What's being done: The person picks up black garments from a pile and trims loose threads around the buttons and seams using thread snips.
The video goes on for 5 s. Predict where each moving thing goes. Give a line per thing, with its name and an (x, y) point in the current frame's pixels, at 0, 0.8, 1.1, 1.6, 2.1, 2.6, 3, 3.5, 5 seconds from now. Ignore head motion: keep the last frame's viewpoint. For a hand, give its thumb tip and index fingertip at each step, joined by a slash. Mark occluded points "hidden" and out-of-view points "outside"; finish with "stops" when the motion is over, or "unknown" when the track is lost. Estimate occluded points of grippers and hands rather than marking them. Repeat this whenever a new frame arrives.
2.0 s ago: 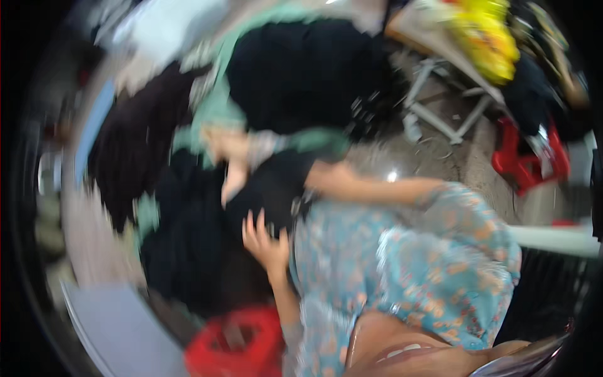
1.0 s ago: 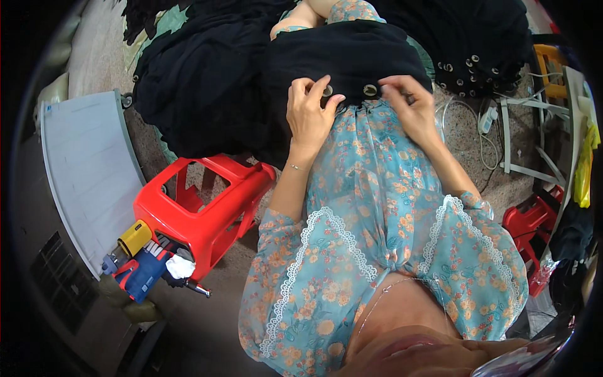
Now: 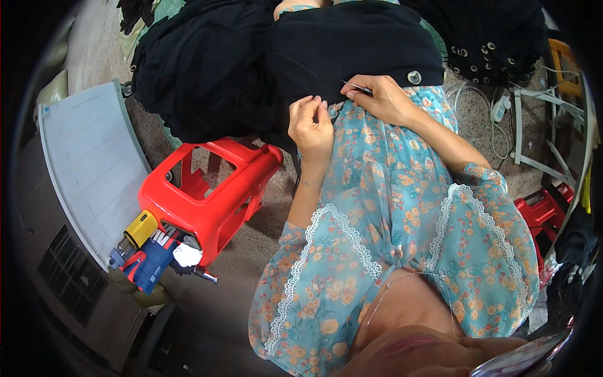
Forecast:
black garment with metal buttons: (337, 47) (337, 46) (338, 47) (339, 47) (353, 41) (349, 40) (348, 40) (347, 40) (327, 48)
metal thread snips: (358, 88) (347, 85) (328, 101) (324, 100) (361, 91) (396, 85) (398, 71) (396, 71) (374, 86)
left hand: (322, 103)/(318, 98) (311, 95)/(310, 96) (309, 94)/(311, 98) (310, 96)/(312, 97) (343, 85)/(343, 75) (370, 92)/(364, 80) (368, 95)/(363, 78) (357, 87)/(358, 82) (357, 76)/(354, 80)
right hand: (350, 93)/(346, 89) (346, 79)/(342, 98) (328, 92)/(334, 117) (326, 92)/(332, 115) (417, 73)/(405, 97) (384, 90)/(383, 95) (379, 73)/(400, 92) (377, 76)/(394, 94) (379, 77)/(374, 98)

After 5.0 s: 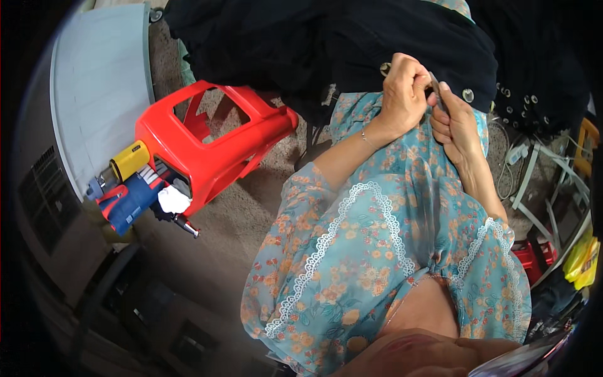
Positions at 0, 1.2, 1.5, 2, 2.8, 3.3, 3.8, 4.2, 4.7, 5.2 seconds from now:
black garment with metal buttons: (407, 36) (429, 47) (425, 45) (407, 39) (424, 39) (428, 41) (442, 44) (440, 51) (423, 40) (420, 41)
metal thread snips: (436, 90) (486, 109) (479, 105) (477, 106) (455, 105) (447, 102) (491, 119) (505, 115) (480, 84) (477, 84)
left hand: (424, 74)/(421, 76) (453, 104)/(452, 89) (449, 104)/(446, 90) (438, 101)/(434, 98) (435, 76)/(432, 79) (433, 75)/(430, 79) (419, 74)/(418, 55) (329, 42)/(329, 32) (444, 97)/(448, 80) (427, 92)/(429, 82)
right hand: (444, 84)/(432, 101) (482, 105)/(469, 102) (475, 99)/(463, 98) (471, 102)/(460, 102) (465, 103)/(446, 112) (452, 99)/(441, 110) (497, 115)/(478, 112) (515, 111)/(497, 104) (474, 79)/(465, 81) (471, 78)/(462, 83)

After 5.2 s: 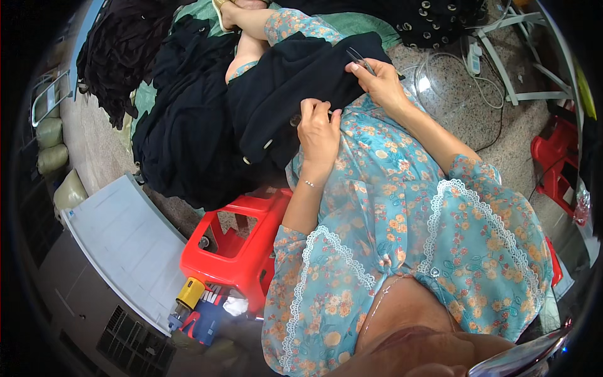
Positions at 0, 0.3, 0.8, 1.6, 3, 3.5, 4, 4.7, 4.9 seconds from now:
metal thread snips: (361, 62) (358, 63) (344, 107) (336, 108) (375, 83) (374, 84) (358, 97) (375, 77) (386, 66)
left hand: (336, 111)/(329, 104) (327, 110)/(327, 109) (316, 103)/(318, 106) (312, 102)/(314, 104) (343, 81)/(342, 82) (347, 76)/(345, 80) (339, 82)/(340, 88) (345, 99)/(340, 105) (364, 91)/(360, 83)
right hand: (350, 65)/(350, 76) (349, 67)/(344, 71) (347, 93)/(342, 118) (338, 97)/(337, 120) (381, 75)/(372, 96) (380, 77)/(371, 98) (361, 87)/(360, 113) (377, 76)/(368, 98) (392, 58)/(375, 74)

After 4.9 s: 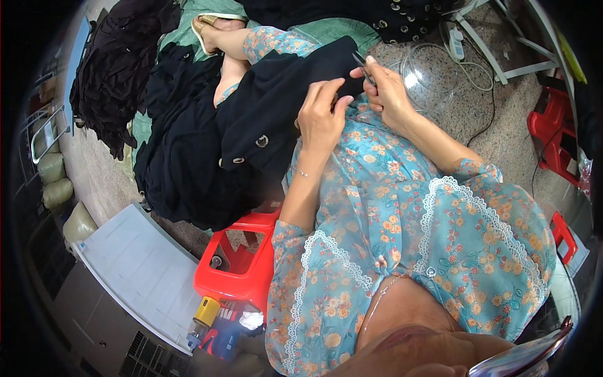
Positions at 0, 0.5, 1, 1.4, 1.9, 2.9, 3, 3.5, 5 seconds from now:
metal thread snips: (365, 69) (346, 73) (342, 78) (338, 80) (339, 79) (337, 109) (335, 109) (362, 79) (372, 80)
left hand: (347, 97)/(342, 90) (345, 98)/(333, 96) (338, 115)/(327, 110) (327, 115)/(326, 113) (327, 113)/(326, 113) (320, 101)/(323, 105) (320, 101)/(323, 106) (277, 108)/(278, 113) (352, 70)/(349, 71)
right hand: (370, 59)/(356, 78) (351, 70)/(345, 91) (347, 75)/(344, 94) (343, 79)/(343, 95) (343, 77)/(344, 93) (337, 102)/(346, 126) (337, 101)/(345, 125) (369, 72)/(365, 100) (373, 85)/(382, 80)

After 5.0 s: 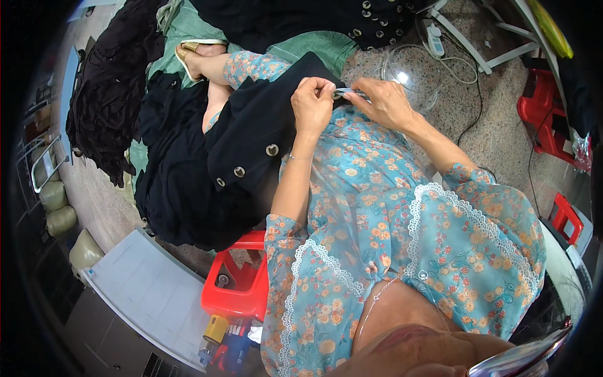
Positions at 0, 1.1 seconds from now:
left hand: (329, 84)/(327, 86) (339, 119)/(328, 110)
right hand: (350, 97)/(359, 90) (340, 96)/(351, 101)

